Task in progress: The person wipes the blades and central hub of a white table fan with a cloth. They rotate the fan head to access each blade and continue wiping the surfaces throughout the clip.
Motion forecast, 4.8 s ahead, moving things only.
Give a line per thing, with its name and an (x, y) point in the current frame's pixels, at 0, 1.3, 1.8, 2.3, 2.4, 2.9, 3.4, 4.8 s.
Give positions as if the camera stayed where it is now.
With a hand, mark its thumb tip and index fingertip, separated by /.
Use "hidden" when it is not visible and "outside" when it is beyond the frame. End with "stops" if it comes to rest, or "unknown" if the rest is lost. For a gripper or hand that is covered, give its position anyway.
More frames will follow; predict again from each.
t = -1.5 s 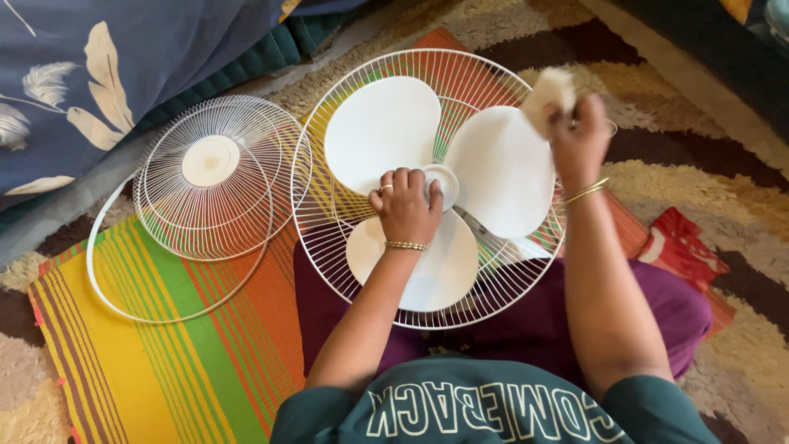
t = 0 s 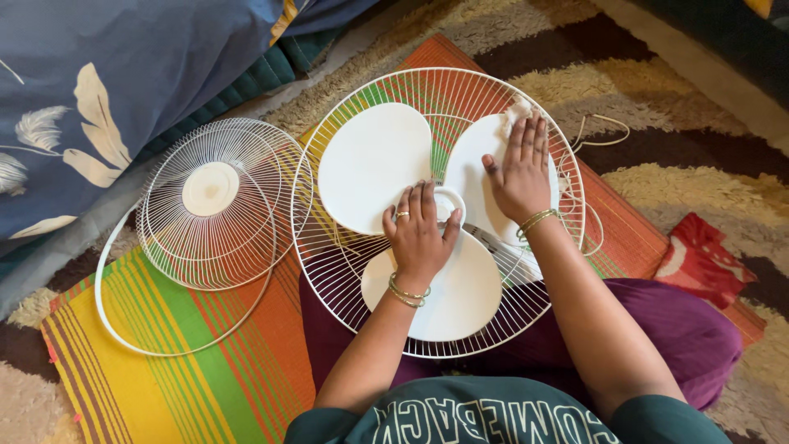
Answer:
small off-white cloth: (519, 117) (479, 182) (523, 136) (486, 148) (515, 142) (511, 131) (468, 132) (483, 155)
left hand: (456, 210)/(428, 183) (455, 215)/(427, 183) (450, 223)/(414, 195) (448, 227)/(413, 197) (447, 227)/(413, 197) (446, 229)/(423, 193) (435, 222)/(432, 199) (452, 214)/(406, 158)
right hand: (486, 155)/(525, 119) (452, 203)/(471, 180) (474, 162)/(513, 133) (453, 178)/(486, 143) (467, 167)/(507, 135) (473, 163)/(501, 130) (458, 172)/(455, 137) (500, 161)/(497, 130)

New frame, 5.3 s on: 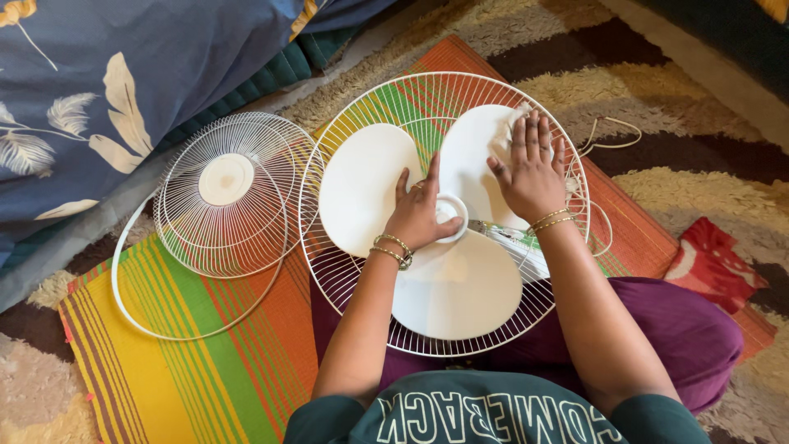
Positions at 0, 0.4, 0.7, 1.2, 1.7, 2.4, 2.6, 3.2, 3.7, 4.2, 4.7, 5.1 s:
small off-white cloth: (518, 126) (476, 135) (481, 130) (493, 126) (460, 149) (509, 129) (515, 144) (491, 145) (456, 163) (450, 161) (456, 164) (458, 160)
left hand: (459, 223)/(431, 153) (457, 229)/(437, 156) (453, 229)/(436, 159) (458, 230)/(443, 158) (460, 231)/(446, 158) (456, 230)/(438, 162) (456, 231)/(430, 161) stops
right hand: (489, 155)/(521, 117) (467, 174)/(478, 132) (463, 174)/(482, 128) (486, 154)/(495, 117) (469, 166)/(461, 136) (509, 151)/(523, 120) (508, 164)/(525, 134) (502, 161)/(500, 131) (474, 177)/(463, 142) (462, 187)/(459, 146) (465, 184)/(466, 146) (467, 187)/(470, 141)

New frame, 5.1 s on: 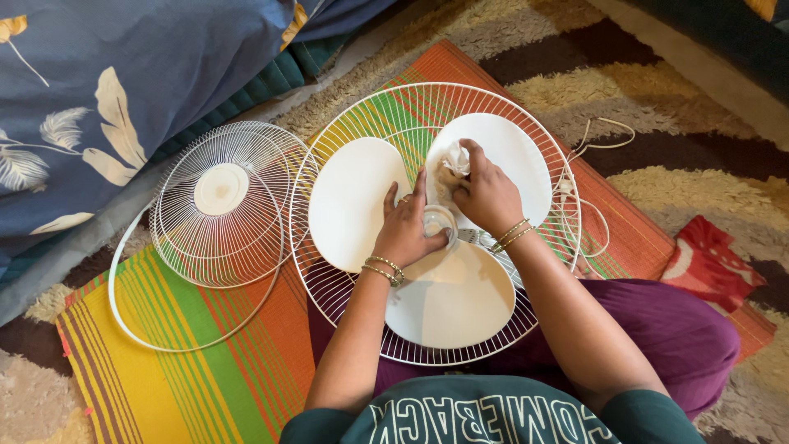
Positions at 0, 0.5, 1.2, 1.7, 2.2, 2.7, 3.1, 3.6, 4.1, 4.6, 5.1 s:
small off-white cloth: (452, 163) (451, 170) (445, 178) (443, 198) (505, 192) (518, 188) (447, 192) (471, 179) (512, 142) (451, 174) (502, 157)
left hand: (449, 236)/(419, 168) (449, 235)/(417, 167) (449, 235)/(414, 171) (448, 235)/(412, 171) (447, 231)/(411, 170) (448, 230)/(411, 171) (450, 233)/(412, 170) (453, 230)/(423, 162) (452, 231)/(443, 182) (448, 236)/(447, 211) (445, 229)/(449, 222)
right hand: (463, 190)/(464, 144) (462, 188)/(470, 153) (455, 192)/(458, 181) (462, 211)/(464, 205) (509, 208)/(514, 202) (526, 209)/(530, 202) (461, 212)/(463, 200) (480, 200)/(485, 186) (508, 164)/(522, 158) (462, 189)/(451, 177) (510, 163)/(512, 151)

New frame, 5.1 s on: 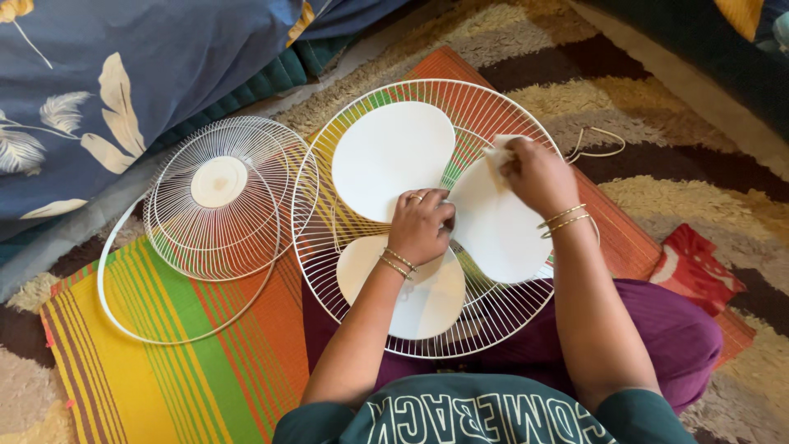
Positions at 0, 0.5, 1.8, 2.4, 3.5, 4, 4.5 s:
small off-white cloth: (499, 157) (493, 157) (466, 150) (507, 145) (508, 136) (512, 129) (510, 139)
left hand: (442, 224)/(447, 218) (440, 223)/(447, 219) (454, 198)/(436, 196) (443, 196)/(427, 201) (421, 194)/(413, 207) (429, 157)/(390, 131) (441, 105)/(422, 86)
right hand: (507, 163)/(508, 151) (504, 161)/(507, 146) (462, 182)/(461, 155) (494, 155)/(510, 145) (501, 151)/(511, 141) (505, 150)/(515, 142) (503, 152)/(511, 153)

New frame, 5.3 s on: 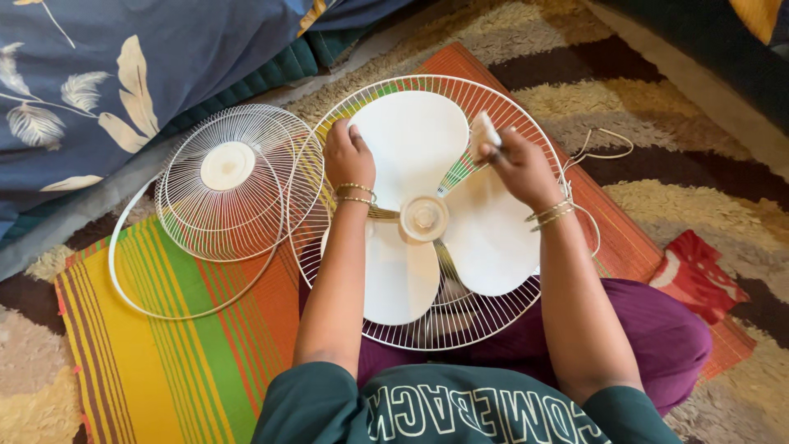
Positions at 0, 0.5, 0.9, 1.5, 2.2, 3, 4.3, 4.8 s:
small off-white cloth: (483, 136) (456, 164) (450, 167) (497, 154) (502, 141) (508, 130) stops
left hand: (354, 126)/(347, 118) (407, 153)/(395, 120) (433, 166)/(418, 136) (426, 171)/(416, 142) (400, 174)/(390, 151) (391, 193)/(376, 170) (456, 128)/(447, 117) (436, 128)/(433, 122)
right hand: (483, 148)/(485, 152) (451, 185)/(432, 165) (445, 182)/(446, 174) (491, 151)/(501, 155) (498, 134)/(505, 142) (505, 127)/(505, 134) (507, 130)/(512, 136) (502, 127)/(505, 133)

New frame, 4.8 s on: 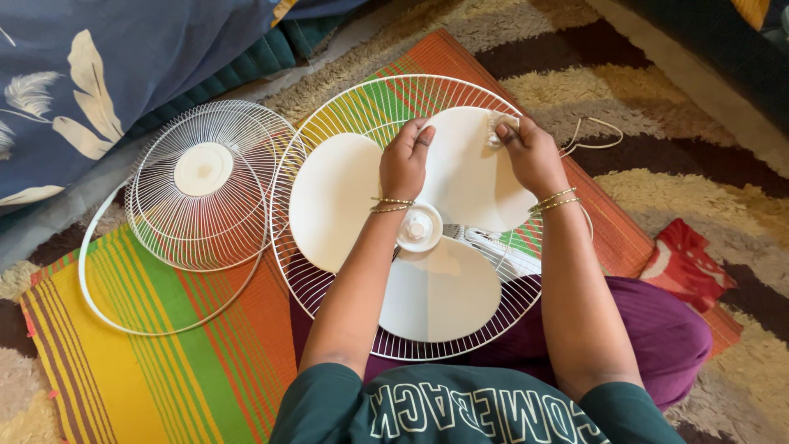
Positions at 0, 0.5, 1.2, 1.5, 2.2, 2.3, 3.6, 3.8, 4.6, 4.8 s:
small off-white cloth: (502, 128) (502, 126) (502, 123) (502, 123) (502, 119) (503, 114) (447, 148) (435, 149) (457, 149) (417, 173)
left hand: (430, 129)/(427, 123) (393, 133)/(393, 128) (380, 134)/(383, 129) (377, 135)/(379, 129) (376, 135)/(374, 130) (372, 137)/(370, 133) (366, 171)/(338, 155) (368, 173)/(336, 154) stops
right hand: (499, 126)/(501, 131) (498, 127)/(497, 127) (497, 129)/(494, 133) (498, 132)/(497, 139) (513, 131)/(519, 137) (516, 125)/(522, 133) (463, 154)/(473, 152) (451, 161)/(457, 154) (461, 160)/(465, 157) (430, 185)/(434, 183)

